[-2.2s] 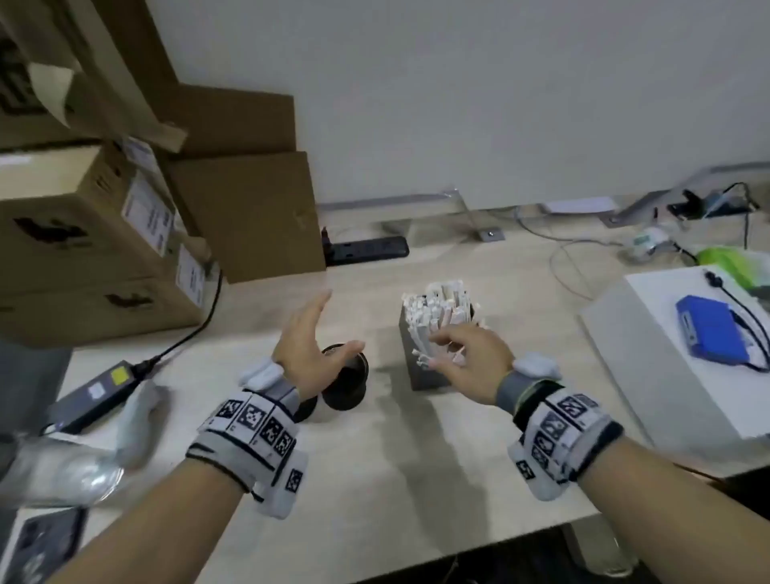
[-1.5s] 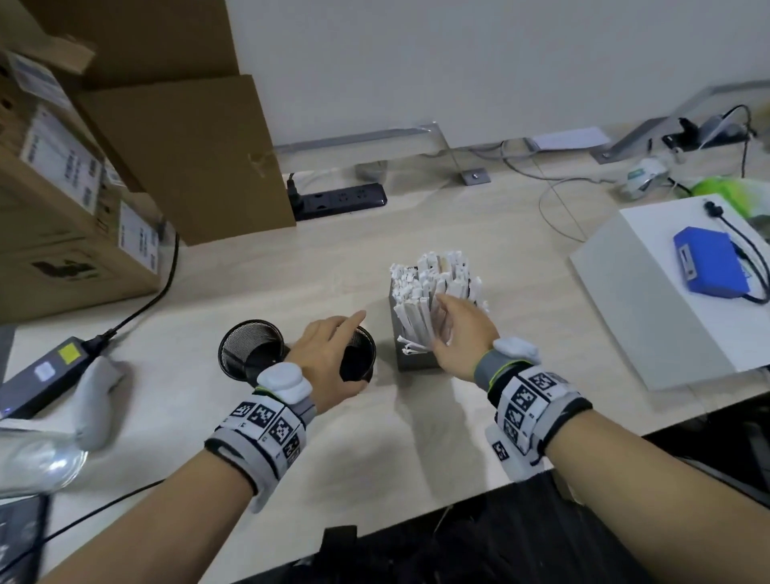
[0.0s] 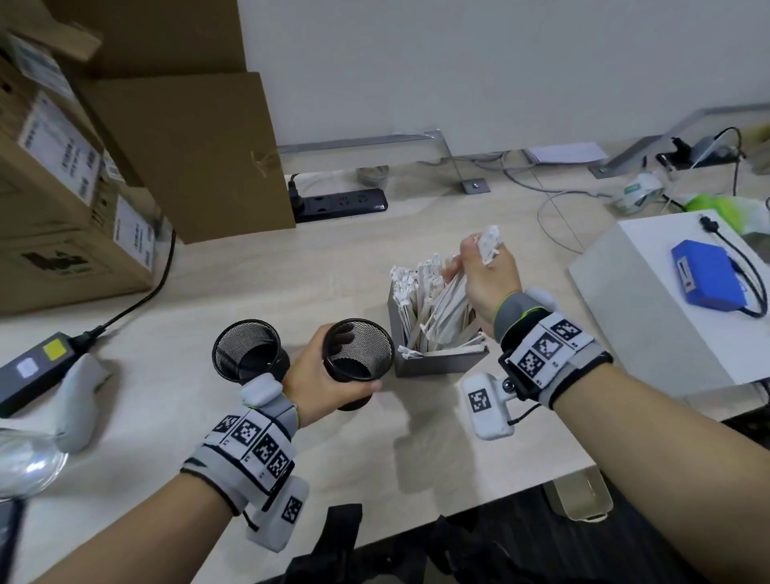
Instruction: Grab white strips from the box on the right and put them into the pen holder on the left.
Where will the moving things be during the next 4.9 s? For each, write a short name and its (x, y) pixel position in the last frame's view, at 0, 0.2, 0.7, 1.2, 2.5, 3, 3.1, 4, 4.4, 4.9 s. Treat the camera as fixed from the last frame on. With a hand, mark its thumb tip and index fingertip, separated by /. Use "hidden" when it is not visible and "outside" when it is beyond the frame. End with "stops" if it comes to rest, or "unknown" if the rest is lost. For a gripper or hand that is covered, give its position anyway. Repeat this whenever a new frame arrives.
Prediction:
black mesh pen holder: (357, 359) (362, 356) (373, 356) (362, 358) stops
bunch of white strips: (461, 293) (468, 263) (384, 319) (357, 326) stops
bunch of white strips: hidden hidden hidden hidden hidden hidden hidden hidden (430, 305) (453, 294)
left hand: (381, 384)/(355, 329) (388, 381)/(361, 323) (402, 378)/(380, 315) (387, 376)/(355, 324) (387, 372)/(353, 320) (386, 372)/(352, 320) (386, 370)/(353, 320) (388, 368)/(354, 317) (392, 377)/(358, 325) (390, 371)/(356, 319)
right hand: (465, 240)/(453, 256) (484, 205)/(478, 218) (362, 293)/(369, 270) (495, 267)/(502, 263) (467, 320)/(485, 317) (465, 303)/(468, 307) (467, 324)/(475, 328) (437, 319)/(435, 306) (405, 328)/(429, 308) (433, 299)/(443, 277)

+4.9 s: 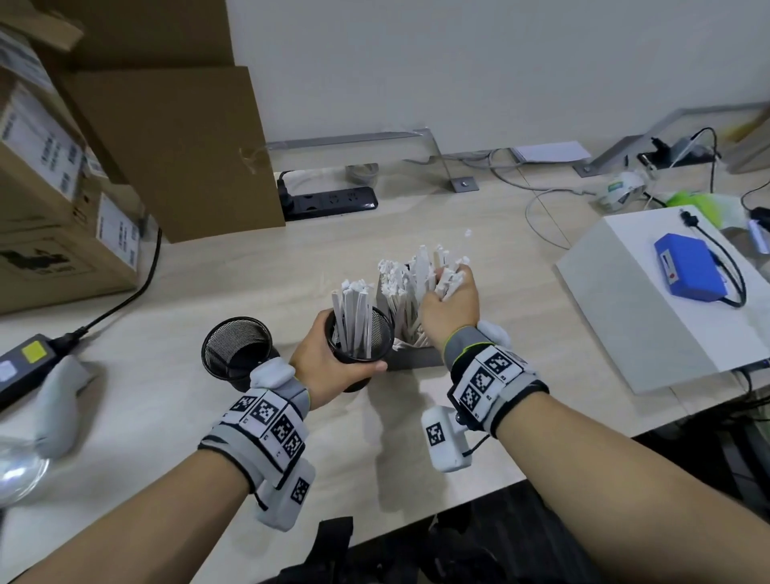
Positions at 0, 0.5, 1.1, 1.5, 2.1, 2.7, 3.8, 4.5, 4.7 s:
black mesh pen holder: (359, 348) (359, 347) (368, 343) (362, 341) (366, 338) (348, 345) (342, 352) stops
bunch of white strips: (354, 319) (354, 317) (367, 317) (370, 313) hidden hidden hidden hidden hidden
bunch of white strips: (445, 287) (417, 295) (446, 281) (465, 251) (375, 301) hidden hidden hidden hidden
left hand: (383, 364)/(348, 313) (383, 362)/(349, 313) (393, 361)/(359, 307) (387, 358)/(354, 305) (400, 345)/(367, 300) (373, 357)/(337, 314) (367, 361)/(330, 317) stops
right hand: (426, 293)/(434, 271) (386, 295)/(405, 289) (441, 234)/(444, 244) (489, 177)/(482, 205) (360, 263)/(383, 211) (469, 310)/(460, 304) (417, 297)/(432, 290) (398, 319)/(404, 287) (400, 318)/(404, 296)

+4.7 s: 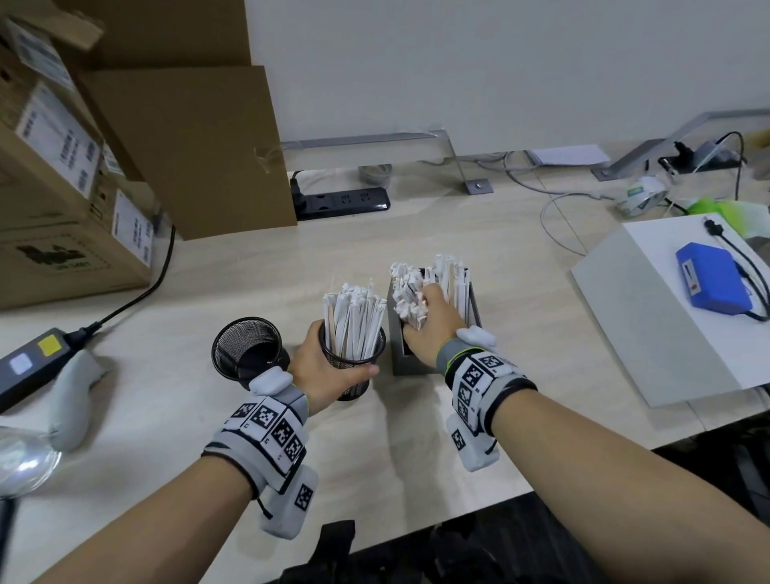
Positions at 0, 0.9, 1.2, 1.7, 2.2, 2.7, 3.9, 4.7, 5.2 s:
black mesh pen holder: (351, 358) (361, 362) (358, 369) (358, 374) (359, 366) (357, 365) (355, 361) (353, 355) (346, 356)
bunch of white strips: (410, 299) (419, 268) (375, 328) hidden hidden hidden hidden hidden hidden
bunch of white strips: hidden hidden hidden hidden hidden (425, 293) (482, 260) (352, 313) hidden
left hand: (376, 369)/(339, 326) (389, 372)/(354, 329) (394, 375)/(351, 328) (384, 384)/(354, 331) (388, 377)/(355, 327) (386, 374)/(350, 330) (383, 372)/(348, 321) (382, 367)/(358, 325) (375, 363)/(335, 317)
right hand: (410, 322)/(415, 300) (410, 224)/(413, 229) (356, 305)/(376, 252) (450, 314)/(443, 299) (464, 283)/(457, 275) (415, 318)/(445, 296) (470, 237)/(458, 257) (334, 334)/(336, 282) (419, 317)/(428, 291)

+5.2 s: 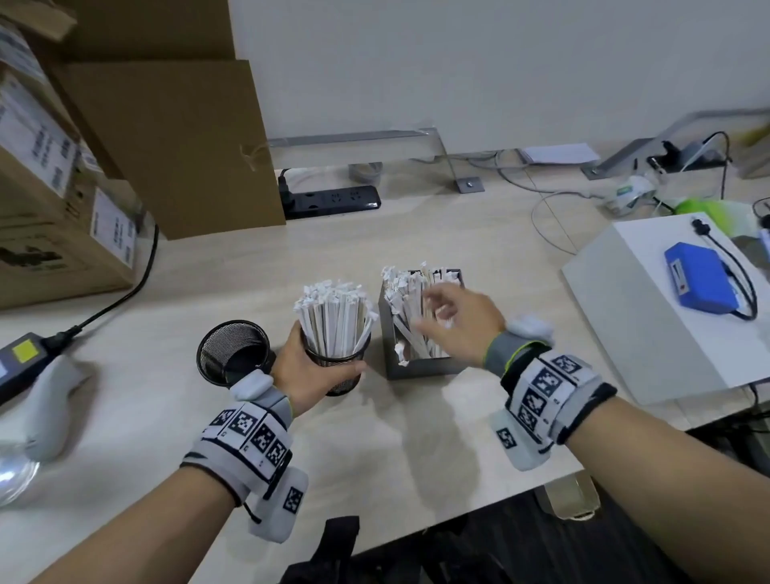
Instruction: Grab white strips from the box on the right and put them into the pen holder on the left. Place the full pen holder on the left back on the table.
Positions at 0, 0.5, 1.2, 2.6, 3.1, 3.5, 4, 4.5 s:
black mesh pen holder: (336, 360) (339, 361) (343, 360) (357, 356) (345, 346) (332, 320) (314, 319) (319, 320)
black mesh pen holder: (236, 354) (236, 354) (236, 354) (236, 354) (236, 354) (236, 354) (236, 354) (262, 353)
bunch of white strips: hidden hidden (410, 304) (376, 295) (364, 305) hidden hidden hidden
left hand: (365, 367)/(325, 320) (364, 368)/(330, 320) (368, 369)/(332, 321) (385, 364)/(351, 325) (372, 359)/(350, 317) (366, 315)/(314, 292) (335, 319)/(274, 287) (287, 368)/(254, 313)
right hand: (410, 320)/(420, 293) (398, 344)/(408, 354) (399, 330)/(423, 302) (348, 308)/(367, 270) (344, 316)/(362, 248) (400, 308)/(405, 286) (383, 347)/(393, 344) (390, 356)/(403, 355)

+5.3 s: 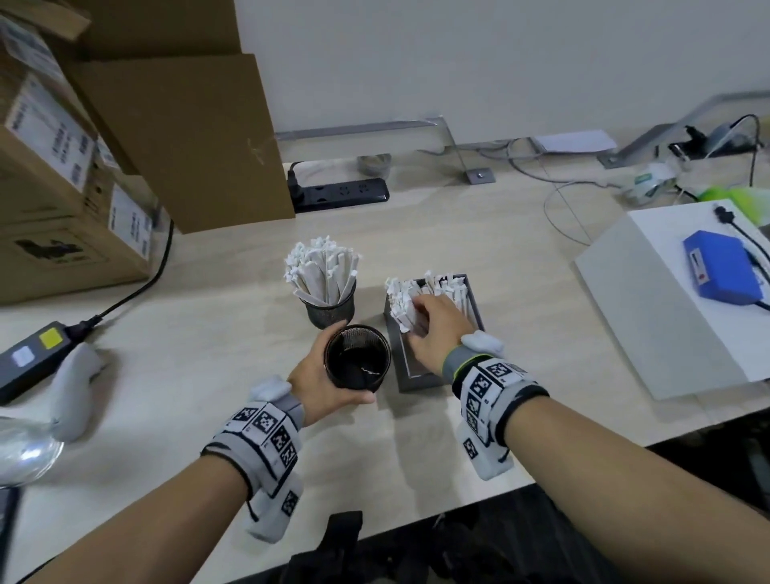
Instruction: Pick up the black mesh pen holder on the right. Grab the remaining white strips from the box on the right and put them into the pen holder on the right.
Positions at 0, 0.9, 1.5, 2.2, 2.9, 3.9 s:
bunch of white strips: (407, 307) (437, 262) (350, 328) (352, 335) (342, 331) (351, 335)
bunch of white strips: hidden hidden (452, 302) (455, 298) (357, 318) hidden
left hand: (376, 398)/(349, 325) (383, 382)/(364, 321) (382, 373)/(354, 324) (380, 380)/(355, 329) (379, 375)/(351, 322) (386, 378)/(357, 328)
right hand: (409, 333)/(411, 301) (424, 231)/(429, 248) (449, 325)/(466, 332) (436, 307)/(448, 316) (426, 277)/(435, 263) (416, 247)/(416, 256)

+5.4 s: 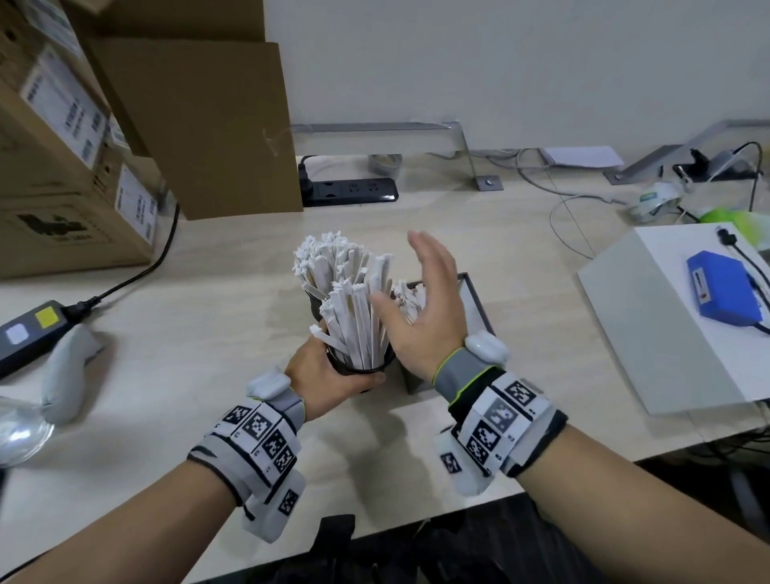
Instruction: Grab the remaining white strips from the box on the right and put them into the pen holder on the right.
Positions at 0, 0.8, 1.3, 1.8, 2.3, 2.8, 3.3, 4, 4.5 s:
black mesh pen holder: (359, 359) (354, 355) (360, 352) (367, 349) (365, 347) (360, 349) (359, 354) (341, 360) (346, 366)
bunch of white strips: hidden (409, 306) (466, 293) (454, 250) (394, 304) (382, 313) hidden hidden hidden
single white strip: hidden hidden hidden hidden hidden (414, 305) (395, 256) hidden hidden
bunch of white strips: hidden hidden (419, 330) (419, 330) (419, 330) (419, 330) (419, 330) (419, 330) (405, 302)
left hand: (379, 377)/(366, 341) (376, 373)/(354, 332) (382, 372)/(357, 325) (389, 367)/(364, 319) (393, 357)/(378, 317) (384, 362)/(369, 320) (384, 371)/(362, 325) (366, 375)/(335, 333) (371, 379)/(343, 339)
right hand: (376, 289)/(405, 239) (416, 331)/(422, 315) (448, 279)/(457, 294) (422, 234)/(428, 257) (358, 310)/(377, 311) (377, 319)/(408, 286) (421, 243)/(404, 244) (432, 280)/(425, 262) (405, 324)/(417, 333)

